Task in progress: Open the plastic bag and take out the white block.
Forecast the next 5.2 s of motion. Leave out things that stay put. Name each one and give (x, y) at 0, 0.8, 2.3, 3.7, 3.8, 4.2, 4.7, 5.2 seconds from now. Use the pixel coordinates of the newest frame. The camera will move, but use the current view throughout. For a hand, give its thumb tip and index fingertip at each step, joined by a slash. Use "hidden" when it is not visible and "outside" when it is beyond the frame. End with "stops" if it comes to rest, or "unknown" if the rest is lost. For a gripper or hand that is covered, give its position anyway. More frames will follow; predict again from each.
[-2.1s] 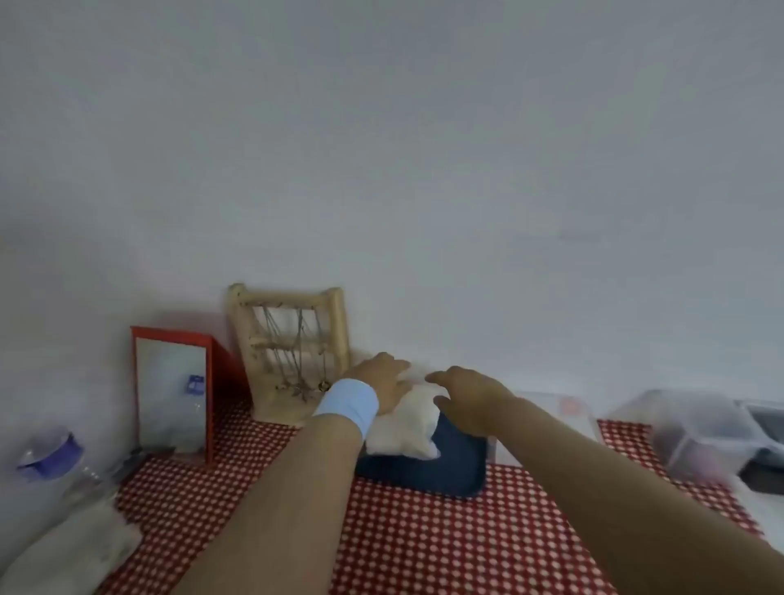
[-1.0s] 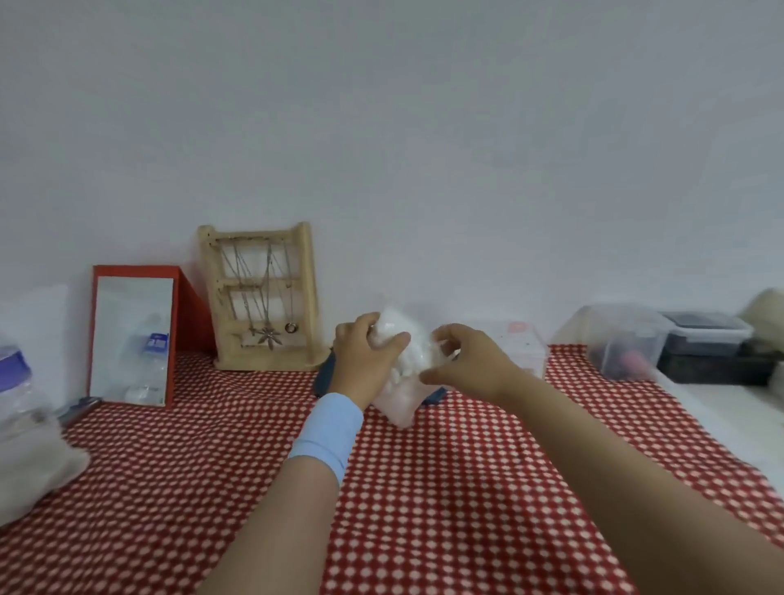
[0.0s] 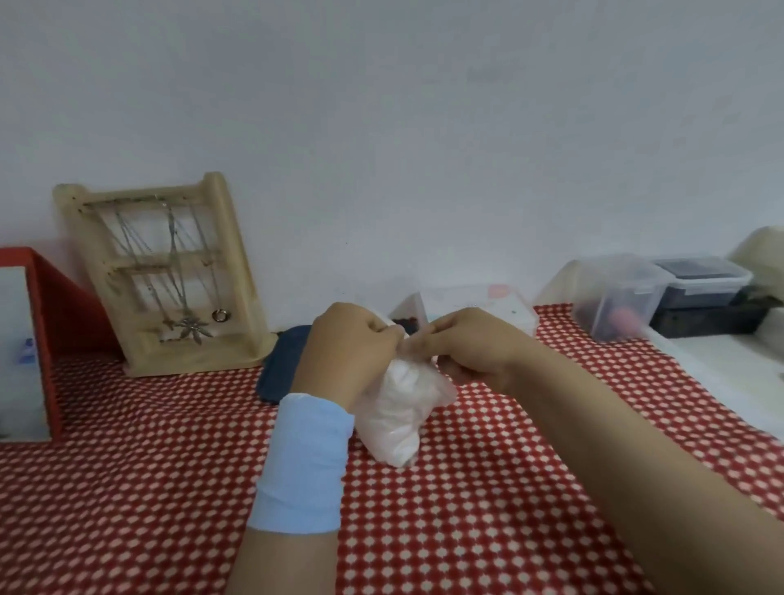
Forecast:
clear plastic zip bag: (398, 395) (413, 394) (434, 369) (390, 392) (390, 395) (382, 390) (391, 396) (401, 389)
bunch of white cotton pads: (396, 405) (411, 406) (433, 363) (406, 406) (416, 408) (434, 402) (430, 412) (428, 412)
left hand: (392, 329)/(379, 354) (428, 337)/(403, 354) (456, 376)/(443, 313) (419, 355)/(408, 322) (413, 352)/(413, 322) (379, 375)/(391, 316) (385, 343)/(369, 319) (423, 336)/(413, 295)
right hand: (399, 353)/(411, 362) (430, 366)/(429, 371) (465, 332)/(445, 328) (416, 416)/(409, 388) (405, 414)/(408, 388) (467, 369)/(458, 375) (459, 363)/(427, 357) (427, 359)/(417, 346)

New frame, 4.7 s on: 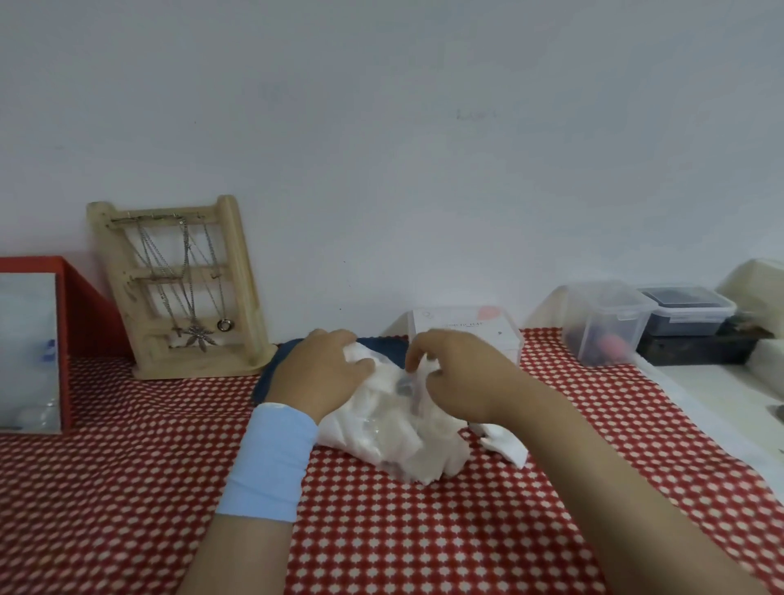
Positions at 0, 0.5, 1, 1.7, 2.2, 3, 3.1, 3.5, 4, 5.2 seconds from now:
clear plastic zip bag: (371, 406) (376, 398) (368, 387) (359, 390) (353, 404) (368, 410) (366, 410) (343, 403) (286, 402) (286, 402)
bunch of white cotton pads: (407, 423) (403, 422) (417, 412) (404, 418) (400, 425) (426, 421) (426, 421) (423, 413) (440, 429) (467, 443)
left hand: (369, 356)/(358, 333) (402, 350)/(396, 311) (363, 326)/(371, 327) (346, 355)/(345, 325) (340, 341)/(357, 346) (376, 457)/(376, 349) (377, 451)/(376, 347) (349, 415)/(357, 358) (438, 416)/(437, 374) (429, 356)/(434, 310)
right hand: (434, 377)/(406, 370) (407, 372)/(399, 360) (438, 346)/(430, 361) (424, 355)/(411, 342) (372, 403)/(372, 384) (397, 388)/(388, 373) (399, 395)/(390, 378) (432, 370)/(427, 375) (467, 376)/(447, 347) (475, 393)/(454, 356)

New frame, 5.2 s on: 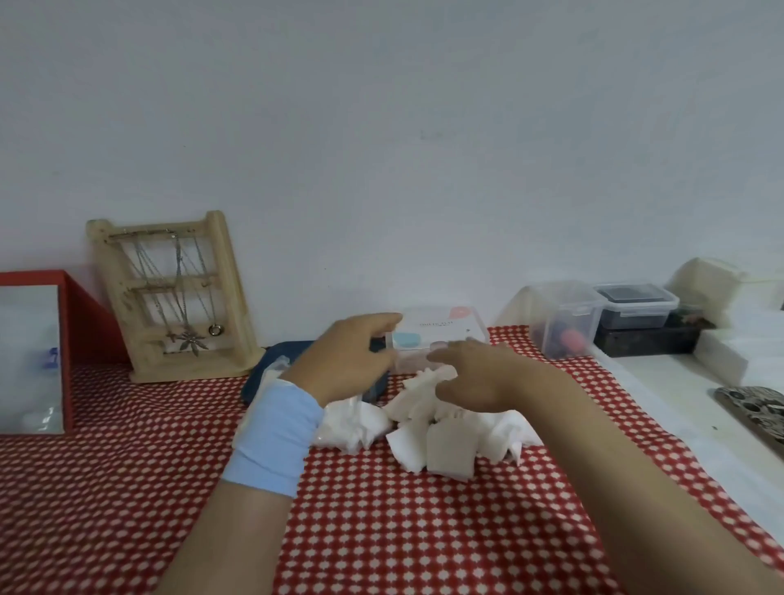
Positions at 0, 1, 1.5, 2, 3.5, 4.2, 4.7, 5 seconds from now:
clear plastic zip bag: (267, 390) (310, 400) (327, 377) (329, 378) (314, 393) (286, 384) (276, 382) (283, 387)
bunch of white cotton pads: (431, 427) (415, 419) (419, 422) (416, 422) (432, 421) (461, 412) (471, 413) (471, 413)
left hand: (395, 349)/(401, 309) (322, 359)/(317, 325) (335, 331)/(337, 329) (337, 336)/(335, 329) (323, 366)/(319, 357) (278, 352)/(289, 363) (275, 357)/(282, 342) (298, 367)/(315, 355)
right hand: (437, 382)/(421, 351) (331, 344)/(343, 327) (357, 321)/(359, 305) (348, 339)/(352, 330) (361, 389)/(346, 383) (307, 401)/(298, 367) (299, 405)/(304, 386) (319, 396)/(303, 382)

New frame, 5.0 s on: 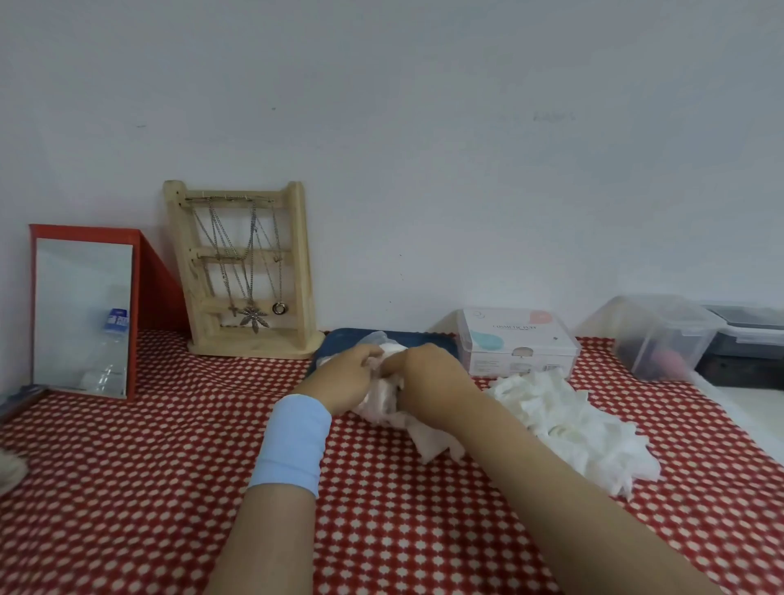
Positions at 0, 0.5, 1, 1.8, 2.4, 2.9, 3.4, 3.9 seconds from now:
clear plastic zip bag: (370, 380) (452, 406) (456, 403) (379, 364) (684, 286) outside (570, 230) (497, 313)
bunch of white cotton pads: (551, 429) (508, 443) (511, 448) (489, 435) stops
left hand: (373, 358)/(388, 346) (414, 360)/(418, 343) (387, 348)/(412, 355) (354, 376)/(350, 367) (428, 265)/(434, 257) (430, 251)/(415, 216) (399, 235)/(375, 220) (395, 310)/(357, 271)
right hand: (396, 393)/(377, 375) (479, 427)/(456, 384) (446, 410)/(430, 404) (394, 365)/(398, 306) (483, 255)/(487, 277) (523, 259)/(521, 273) (475, 266)/(481, 279) (477, 307)/(479, 302)

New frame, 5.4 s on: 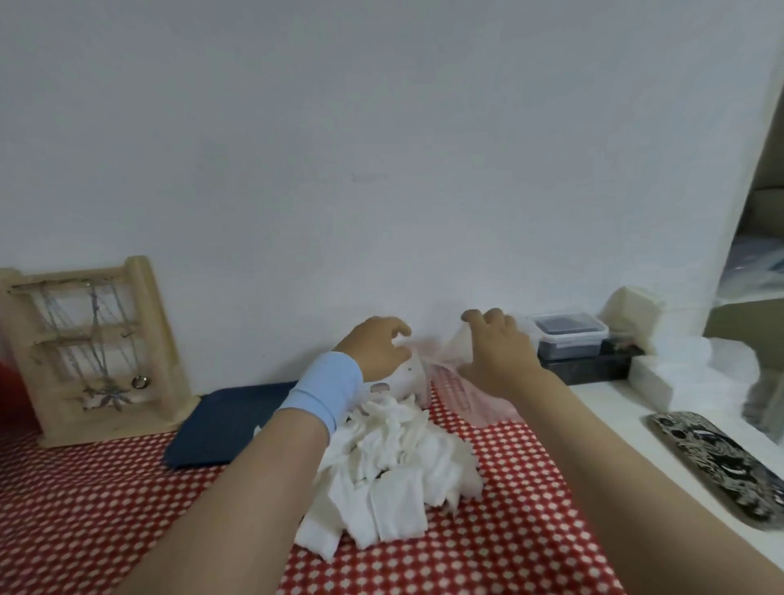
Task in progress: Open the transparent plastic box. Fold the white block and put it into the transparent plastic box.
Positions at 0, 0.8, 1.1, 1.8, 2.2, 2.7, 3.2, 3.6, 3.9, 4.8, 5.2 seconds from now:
clear plastic zip bag: (472, 386) (451, 395) stops
transparent plastic box with labeled lid: (394, 378) (368, 381) (365, 385) (363, 386) (375, 372) stops
left hand: (409, 348)/(409, 329) (346, 376)/(351, 357) (343, 394)/(354, 362) (337, 391)/(348, 368) (342, 343)/(324, 320) (322, 388)/(332, 376) (322, 382)/(313, 393) (330, 474)/(334, 461) (356, 447)/(357, 418) (330, 400)/(340, 392) (340, 379)/(345, 383)
right hand: (461, 362)/(465, 321) (394, 384)/(389, 356) (369, 389)/(383, 364) (373, 382)/(378, 364) (384, 320)/(405, 306) (404, 379)/(391, 350) (396, 351)/(383, 351) (383, 436)/(386, 448) (379, 443)/(371, 436) (351, 381)/(351, 381) (351, 379)/(349, 377)

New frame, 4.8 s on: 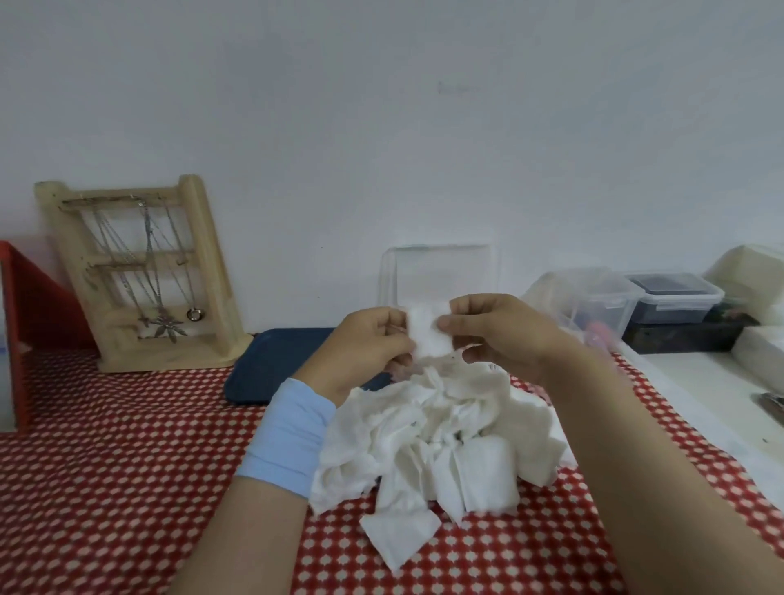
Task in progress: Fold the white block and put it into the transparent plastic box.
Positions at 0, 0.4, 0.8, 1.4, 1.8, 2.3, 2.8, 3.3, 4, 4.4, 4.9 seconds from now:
white square cotton pad: (428, 329) (427, 329) (410, 326) (410, 327) (406, 324) (419, 329) (426, 320) (420, 315) (399, 313) stops
white square cotton pad: hidden hidden hidden hidden (464, 308) (435, 303) (441, 314) (437, 307) (439, 287) (428, 311) (444, 303)
left hand: (408, 347)/(420, 338) (421, 325)/(425, 330) (399, 319)/(406, 324) (400, 318)/(409, 323) (396, 314)/(406, 320) (414, 313)/(427, 317) (410, 292)/(429, 313) (410, 305)/(421, 313) (393, 308)/(405, 312) (410, 309)/(416, 311) (390, 297)/(404, 307)
right hand: (436, 327)/(439, 327) (434, 325)/(430, 323) (456, 403)/(449, 377) (476, 388)/(486, 396) (464, 296)/(452, 308) (443, 295)/(446, 305) (438, 309)/(449, 312) (447, 287)/(443, 298) (464, 274)/(454, 283) (442, 294)/(452, 279) (446, 299)/(441, 301)

